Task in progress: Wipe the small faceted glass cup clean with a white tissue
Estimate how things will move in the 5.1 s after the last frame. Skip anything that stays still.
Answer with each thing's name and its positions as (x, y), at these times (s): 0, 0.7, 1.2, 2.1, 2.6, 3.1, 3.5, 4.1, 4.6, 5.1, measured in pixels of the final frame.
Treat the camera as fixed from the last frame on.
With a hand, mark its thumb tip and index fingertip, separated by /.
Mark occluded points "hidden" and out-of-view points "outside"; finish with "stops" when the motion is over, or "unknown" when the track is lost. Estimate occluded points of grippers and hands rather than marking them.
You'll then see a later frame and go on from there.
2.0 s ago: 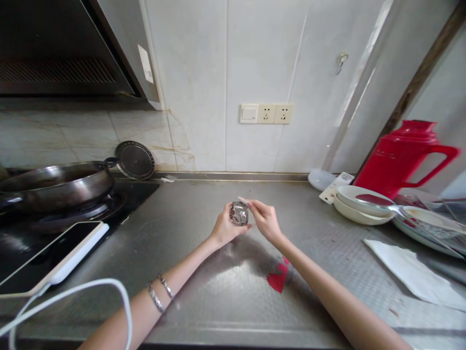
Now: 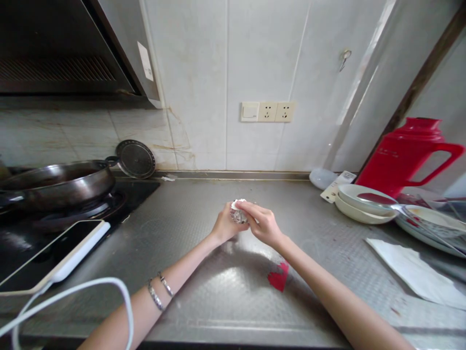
small faceted glass cup: (238, 215) (239, 214) (238, 210) (238, 212) (239, 213) (240, 215) (239, 209) (246, 204) (238, 211) (239, 215)
small white tissue: (237, 204) (237, 205) (241, 202) (239, 206) (238, 208) (239, 205) (241, 198) (250, 202) (243, 199) (237, 202)
left hand: (250, 225)/(241, 205) (251, 221)/(241, 207) (253, 217)/(246, 210) (252, 220)/(247, 216) unknown
right hand: (246, 213)/(235, 206) (249, 212)/(237, 203) (251, 211)/(241, 202) (250, 215)/(239, 206) (247, 219)/(234, 210) (249, 216)/(237, 208) (248, 204)/(241, 191) (240, 214)/(245, 190) (248, 199)/(239, 201) (247, 212)/(237, 205)

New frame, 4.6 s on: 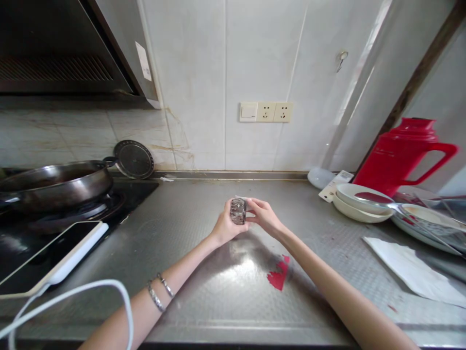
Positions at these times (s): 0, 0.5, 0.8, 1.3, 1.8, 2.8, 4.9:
small white tissue: (242, 199) (236, 202) (241, 201) (243, 200) (241, 200) (222, 213) (224, 213)
left hand: (250, 224)/(239, 201) (250, 226)/(238, 202) (249, 228)/(237, 204) (252, 228)/(238, 204) (225, 198)/(244, 209) unknown
right hand: (247, 199)/(238, 201) (246, 212)/(236, 205) (247, 203)/(239, 202) (249, 201)/(241, 204) (246, 202)/(239, 199) (236, 226)/(217, 216) (237, 225)/(225, 221)

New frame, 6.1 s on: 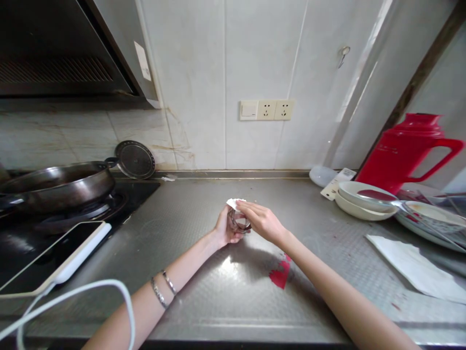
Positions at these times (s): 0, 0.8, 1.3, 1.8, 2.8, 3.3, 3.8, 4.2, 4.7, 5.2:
small faceted glass cup: (240, 221) (230, 206) (233, 211) (237, 215) (226, 206) (234, 211) (243, 218) (228, 205) (230, 203) (241, 217)
small white tissue: (234, 203) (225, 214) (230, 209) (241, 200) (229, 211) (229, 216) (241, 202) (234, 203) (229, 211) (232, 207)
left hand: (232, 202)/(248, 218) (220, 203)/(230, 208) unknown
right hand: (247, 215)/(235, 209) (240, 227)/(224, 222) (244, 220)/(230, 214) (249, 203)/(242, 203) (242, 225)/(229, 218) (240, 231)/(227, 225) (253, 204)/(246, 203) (246, 212)/(238, 207) (243, 225)/(230, 218) (245, 217)/(235, 210)

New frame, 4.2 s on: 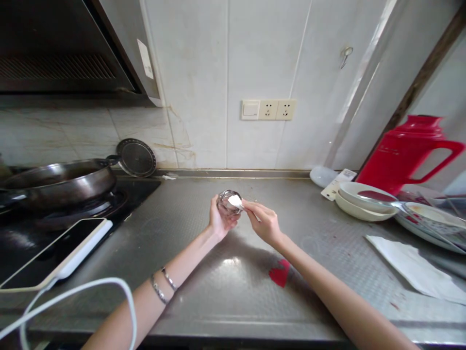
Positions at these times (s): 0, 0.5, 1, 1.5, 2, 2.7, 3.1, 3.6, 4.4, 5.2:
small faceted glass cup: (229, 204) (231, 202) (242, 216) (238, 209) (238, 211) (244, 212) (245, 212) (248, 215) (248, 215) (251, 210)
small white tissue: (235, 201) (230, 210) (233, 205) (248, 194) (251, 196) (251, 196) (255, 204) (253, 204) (253, 204) (259, 202)
left hand: (219, 195)/(235, 200) (222, 198)/(234, 203) (238, 203)/(246, 215) (229, 196)/(241, 206) (231, 197)/(243, 209) (251, 213)/(243, 197) (256, 226)/(240, 195) (258, 228)/(244, 198) (257, 226)/(247, 203) (253, 224)/(243, 199)
right hand: (247, 211)/(239, 206) (244, 223)/(231, 216) (246, 215)/(236, 208) (257, 193)/(255, 194) (256, 196)/(254, 191) (256, 196)/(255, 193) (257, 195)/(250, 200) (251, 199)/(243, 204) (252, 201)/(244, 204) (258, 197)/(249, 200)

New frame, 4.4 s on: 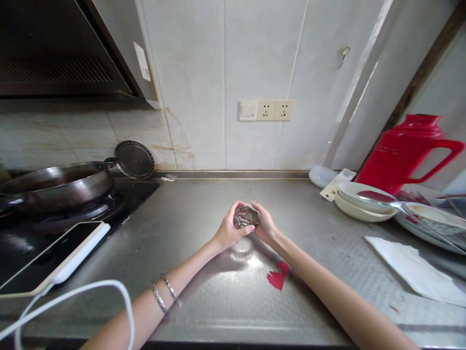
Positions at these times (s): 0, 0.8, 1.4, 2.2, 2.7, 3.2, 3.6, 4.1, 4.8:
small faceted glass cup: (246, 217) (248, 212) (244, 214) (245, 213) (237, 210) (246, 215) (238, 211) (248, 211) (245, 215)
left hand: (254, 228)/(245, 204) (250, 226)/(241, 201) (251, 228)/(244, 205) (251, 228)/(243, 203) (247, 222)/(238, 206) (252, 234)/(245, 205) (248, 224)/(236, 203) (251, 226)/(243, 202) (252, 230)/(243, 203)
right hand: (250, 202)/(242, 206) (256, 199)/(247, 201) (251, 200)/(245, 203) (254, 200)/(247, 202) (248, 205)/(242, 204) (254, 197)/(247, 203) (249, 199)/(240, 204) (255, 198)/(248, 197) (256, 198)/(248, 202)

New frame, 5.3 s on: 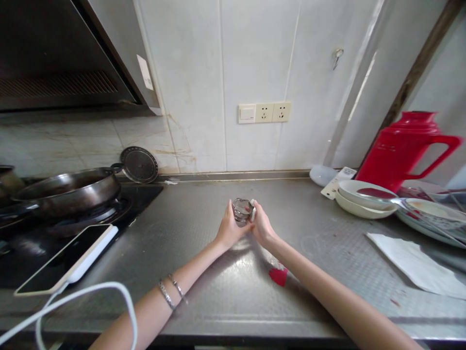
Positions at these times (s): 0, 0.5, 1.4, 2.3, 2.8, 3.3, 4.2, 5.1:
small white tissue: (253, 209) (250, 203) (253, 198) (255, 197) (248, 200) (249, 200) stops
left hand: (252, 224)/(233, 200) (256, 234)/(247, 204) (253, 224)/(240, 199) (249, 217)/(239, 198) (250, 222)/(246, 207) (247, 219)/(236, 201) (252, 226)/(241, 202) (256, 233)/(248, 206)

